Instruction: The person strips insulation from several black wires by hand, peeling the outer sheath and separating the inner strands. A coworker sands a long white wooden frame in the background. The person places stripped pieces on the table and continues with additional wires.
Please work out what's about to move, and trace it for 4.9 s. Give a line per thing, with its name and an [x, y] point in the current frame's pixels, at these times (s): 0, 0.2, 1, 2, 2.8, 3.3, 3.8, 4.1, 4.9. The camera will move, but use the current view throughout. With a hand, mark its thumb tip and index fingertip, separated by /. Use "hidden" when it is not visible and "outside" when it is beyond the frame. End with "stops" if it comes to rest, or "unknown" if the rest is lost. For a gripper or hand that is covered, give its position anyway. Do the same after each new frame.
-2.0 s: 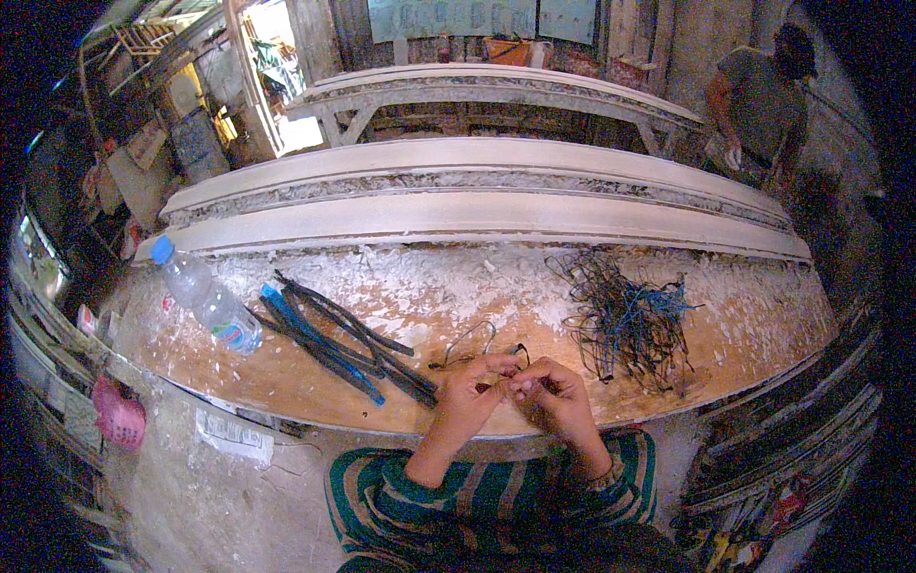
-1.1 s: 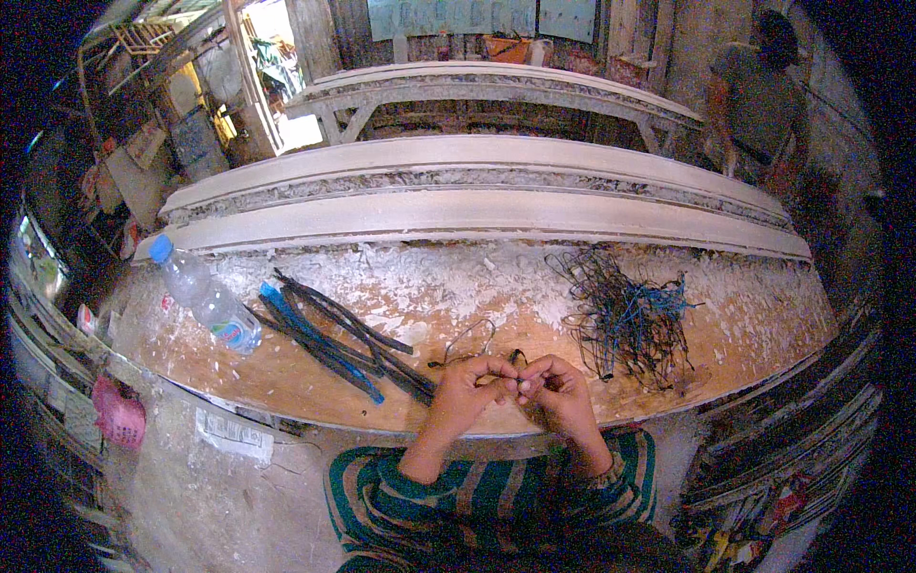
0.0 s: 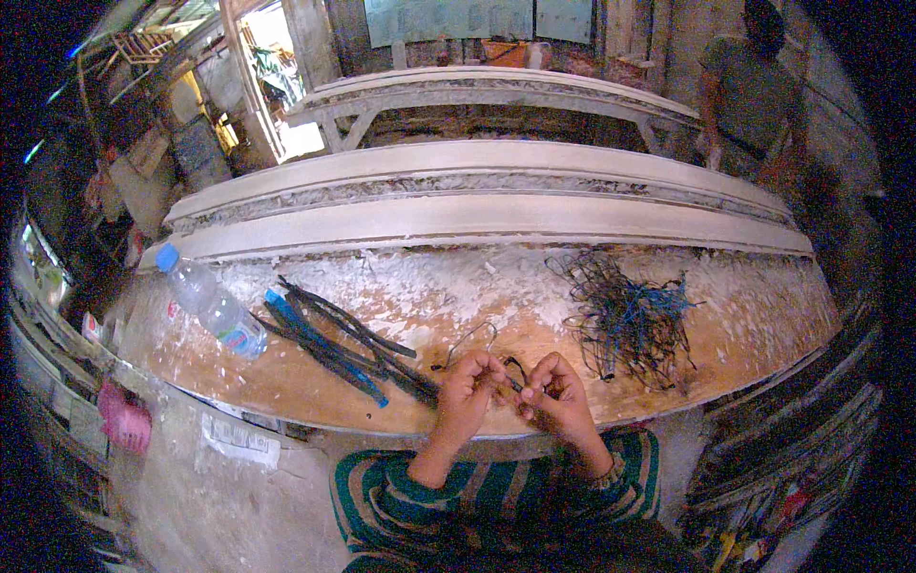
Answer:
short black wire: [518, 374] [518, 374] [518, 375] [534, 381] [550, 391] [537, 384] [476, 412] [523, 402] [484, 398]
left hand: [502, 372]/[499, 367] [511, 380]/[510, 366] [517, 387]/[512, 379] [512, 392]/[517, 376] [542, 419]/[529, 414] [512, 396]/[498, 391] [464, 374]/[461, 366] [502, 397]/[499, 391] [456, 370]/[449, 366]
right hand: [521, 389]/[536, 379] [524, 386]/[536, 374] [524, 393]/[540, 386] [552, 381]/[554, 373] [558, 390]/[571, 360] [578, 379]/[577, 363] [497, 468]/[485, 454] [533, 429]/[541, 423] [518, 445]/[513, 433]

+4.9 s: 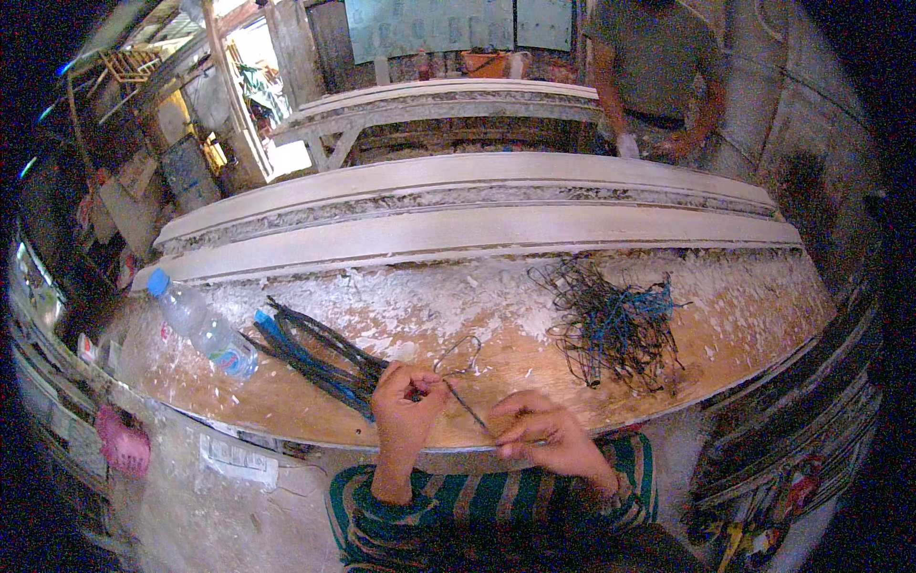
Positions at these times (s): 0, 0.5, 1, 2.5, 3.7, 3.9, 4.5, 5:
short black wire: [469, 410] [511, 408] [566, 415] [548, 415] [557, 420] [563, 431] [453, 426] [517, 422]
left hand: [441, 383]/[434, 380] [494, 407]/[495, 399] [555, 457]/[541, 453] [533, 450]/[517, 446] [546, 466]/[543, 461] [561, 490]/[554, 479] [444, 386]/[437, 385] [506, 419]/[506, 412]
right hand: [505, 454]/[499, 443] [522, 441]/[530, 435] [580, 374]/[584, 365] [564, 385]/[565, 374] [558, 389]/[570, 389] [569, 387]/[573, 377] [475, 486]/[467, 471] [521, 424]/[532, 422]

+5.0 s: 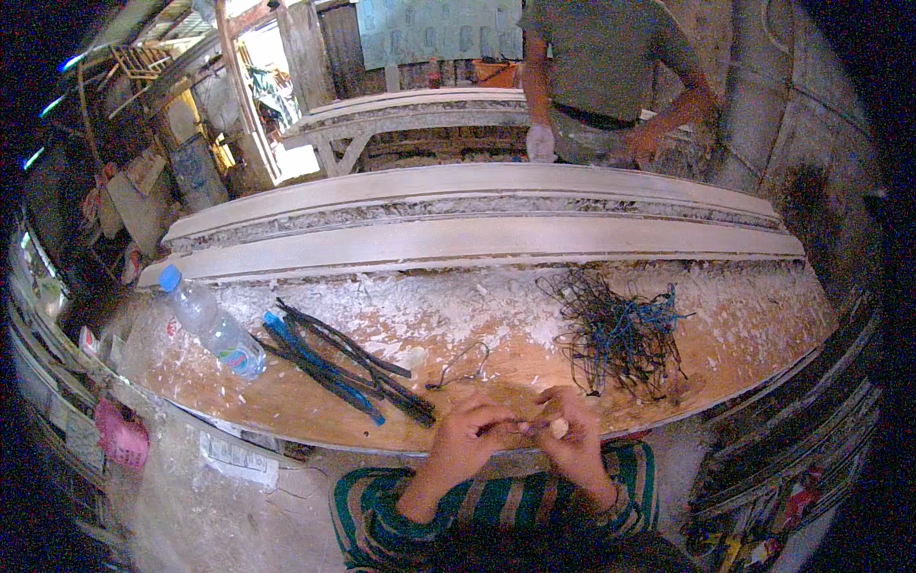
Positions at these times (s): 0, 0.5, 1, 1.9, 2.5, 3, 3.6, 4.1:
short black wire: [524, 427] [560, 429] [477, 429] [567, 418] [503, 402] [473, 410] hidden hidden
left hand: [512, 424]/[512, 417] [549, 481]/[541, 469] [468, 393]/[461, 388] [568, 470]/[555, 470] [468, 395]/[467, 393] [446, 379]/[441, 379] [342, 372]/[344, 359] [358, 384]/[363, 374]
right hand: [527, 429]/[538, 427] [570, 392]/[572, 385] [503, 482]/[491, 468] [569, 379]/[572, 374] [540, 412]/[545, 407] [507, 443]/[507, 443] [637, 349]/[641, 341] [626, 356]/[628, 349]

